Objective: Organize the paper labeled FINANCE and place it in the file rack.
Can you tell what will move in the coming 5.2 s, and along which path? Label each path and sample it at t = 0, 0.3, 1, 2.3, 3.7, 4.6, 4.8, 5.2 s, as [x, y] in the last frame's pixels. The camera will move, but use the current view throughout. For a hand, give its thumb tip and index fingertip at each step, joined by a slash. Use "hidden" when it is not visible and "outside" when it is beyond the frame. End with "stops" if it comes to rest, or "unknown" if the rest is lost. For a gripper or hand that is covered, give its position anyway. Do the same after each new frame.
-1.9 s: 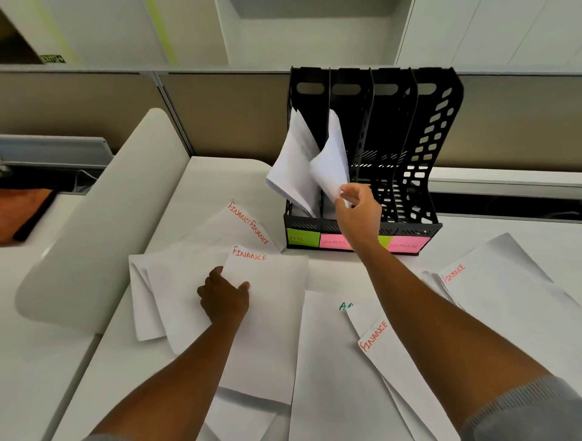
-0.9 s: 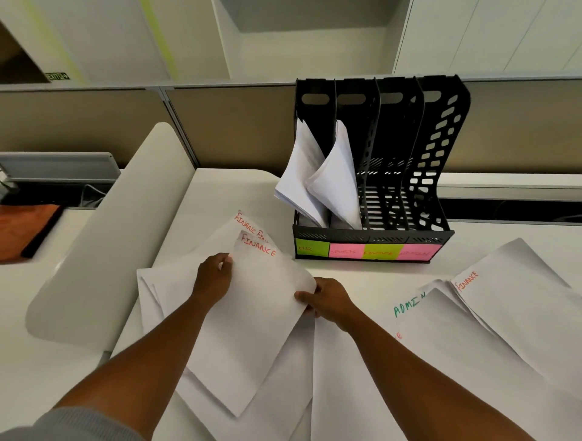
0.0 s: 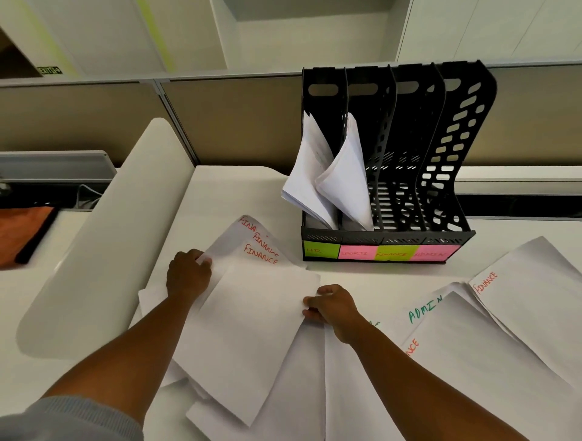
white paper stack labeled FINANCE: [247, 327] [246, 327] [254, 335] [327, 375] [361, 407] [391, 390] [378, 376] [370, 367]
left hand: [206, 260]/[201, 258] [213, 264]/[209, 263] [193, 261]/[189, 255] [287, 331]/[284, 330] [318, 380]/[310, 354] [351, 365]/[335, 345] [331, 354]/[319, 335] [322, 346]/[311, 330]
right hand: [303, 300]/[315, 291] [301, 309]/[303, 297] [318, 300]/[319, 289] [355, 306]/[360, 311] [408, 351]/[418, 371] [428, 308]/[429, 310] [494, 332]/[498, 317] [509, 334]/[507, 322]

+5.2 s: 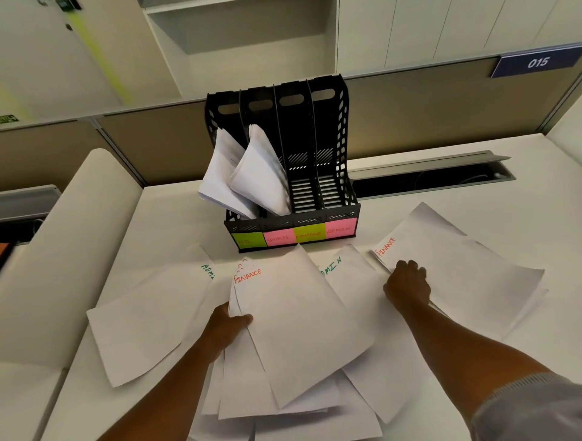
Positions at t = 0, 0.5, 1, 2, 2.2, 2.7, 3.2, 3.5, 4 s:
white paper stack labeled FINANCE: [296, 329] [298, 324] [299, 323] [296, 325] [296, 326] [294, 333] [299, 331] [298, 326] [272, 309]
left hand: [251, 317]/[245, 307] [252, 307]/[245, 298] [255, 307]/[246, 297] [250, 312]/[241, 303] [249, 312]/[240, 303] [255, 311]/[247, 301] [261, 297]/[252, 290] [261, 305]/[247, 294] [227, 292]/[222, 282]
right hand: [399, 282]/[400, 273] [404, 279]/[401, 278] [378, 254]/[380, 254] [349, 293]/[355, 272] [365, 275]/[364, 274] [313, 287]/[315, 294] [275, 312]/[273, 306] [296, 285]/[301, 271] [311, 271]/[330, 265]

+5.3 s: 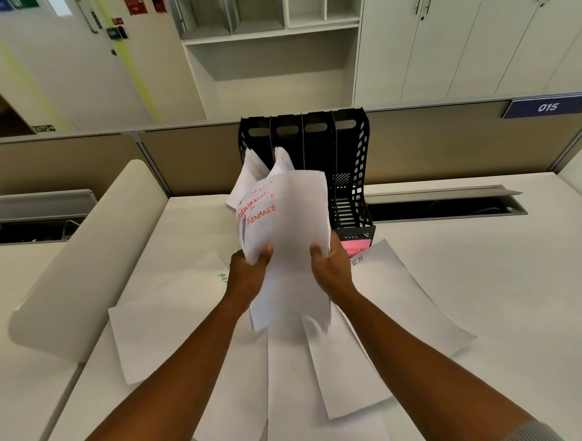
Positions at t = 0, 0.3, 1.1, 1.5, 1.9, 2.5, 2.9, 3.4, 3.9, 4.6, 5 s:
white paper stack labeled FINANCE: [286, 247] [287, 249] [290, 258] [289, 257] [288, 257] [294, 245] [289, 261] [284, 244] [341, 140] [350, 138] [370, 160]
left hand: [270, 245]/[263, 244] [275, 240]/[258, 225] [272, 244]/[255, 232] [240, 219]/[253, 228] [225, 217]/[245, 228] [277, 240]/[260, 229] [276, 267]/[260, 256] [260, 247]/[248, 239] [295, 288]/[277, 266] [306, 312]/[293, 297] [301, 313]/[293, 299]
right hand: [313, 243]/[319, 233] [305, 241]/[318, 231] [314, 254]/[319, 243] [316, 256]/[321, 253] [317, 261]/[322, 248] [317, 248]/[323, 237] [316, 265]/[320, 252] [313, 236]/[313, 243] [360, 174]/[347, 185] [364, 161]/[348, 169] [366, 175]/[357, 174]

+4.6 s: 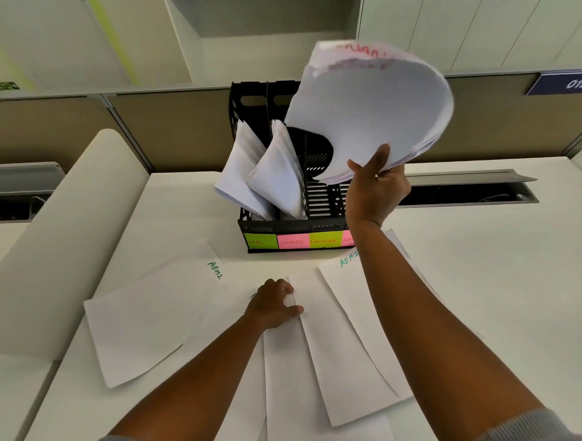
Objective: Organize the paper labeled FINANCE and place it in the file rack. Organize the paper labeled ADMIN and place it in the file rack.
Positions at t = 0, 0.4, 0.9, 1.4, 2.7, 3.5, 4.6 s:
white paper stack labeled FINANCE: [368, 114] [387, 141] [407, 130] [356, 134] [318, 171] stops
white paper stack labeled ADMIN: [338, 347] [338, 347] [338, 347] [338, 347] [339, 347] [321, 346] [324, 355]
left hand: [304, 308]/[291, 290] [299, 307]/[290, 292] [298, 308]/[290, 294] [300, 308]/[290, 294] [275, 302]/[252, 288] [260, 302]/[251, 299] [282, 311]/[282, 308]
right hand: [385, 144]/[364, 153] [383, 160]/[373, 158] [400, 175]/[385, 177] [357, 171]/[350, 175] [326, 268]/[341, 258] [320, 298]/[328, 308] [337, 301]/[351, 285]

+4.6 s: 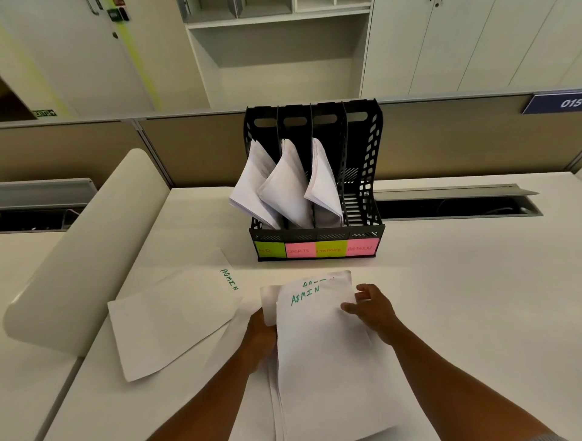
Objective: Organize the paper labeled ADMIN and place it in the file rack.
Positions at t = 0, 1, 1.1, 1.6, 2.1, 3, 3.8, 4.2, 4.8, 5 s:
white paper stack labeled ADMIN: [329, 359] [330, 360] [332, 359] [320, 353] [319, 350] [316, 352] [314, 352] [313, 343] [309, 296] [311, 260]
left hand: [288, 314]/[289, 312] [258, 305]/[252, 305] [251, 316]/[236, 310] [256, 306]/[257, 310] [228, 309]/[220, 304] [203, 330]/[187, 314] [305, 321]/[300, 310] [318, 313]/[317, 316] [291, 283]/[284, 282] [284, 251]/[284, 253]
right hand: [341, 306]/[355, 291] [341, 306]/[350, 303] [344, 304]/[352, 295] [343, 309]/[349, 301] [335, 306]/[343, 296] [331, 305]/[336, 301] [337, 305]/[340, 302] [341, 285]/[338, 300] [329, 271]/[333, 261] [330, 239]/[336, 233]

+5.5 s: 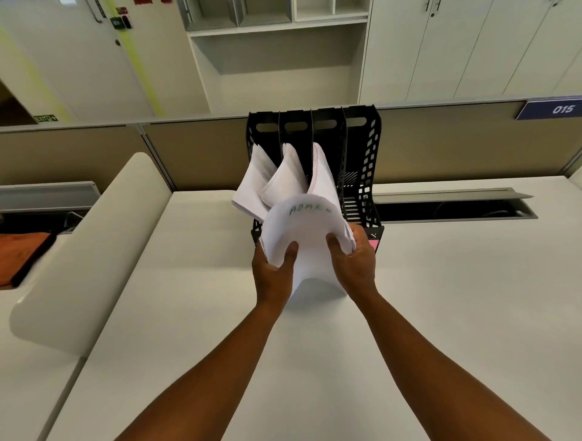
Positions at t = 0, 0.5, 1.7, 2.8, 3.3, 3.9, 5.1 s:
white paper stack labeled ADMIN: [307, 246] [308, 242] [313, 254] [307, 251] [301, 252] [394, 141] [370, 162]
left hand: [293, 241]/[267, 227] [290, 234]/[272, 224] [294, 235]/[282, 229] [292, 246]/[275, 234] [284, 248]/[274, 246] [292, 285]/[281, 272] [320, 303]/[303, 272]
right hand: [329, 232]/[341, 224] [331, 233]/[341, 223] [341, 234]/[348, 225] [328, 248]/[336, 235] [333, 258]/[332, 268] [399, 183]/[386, 188] [373, 208]/[380, 193]

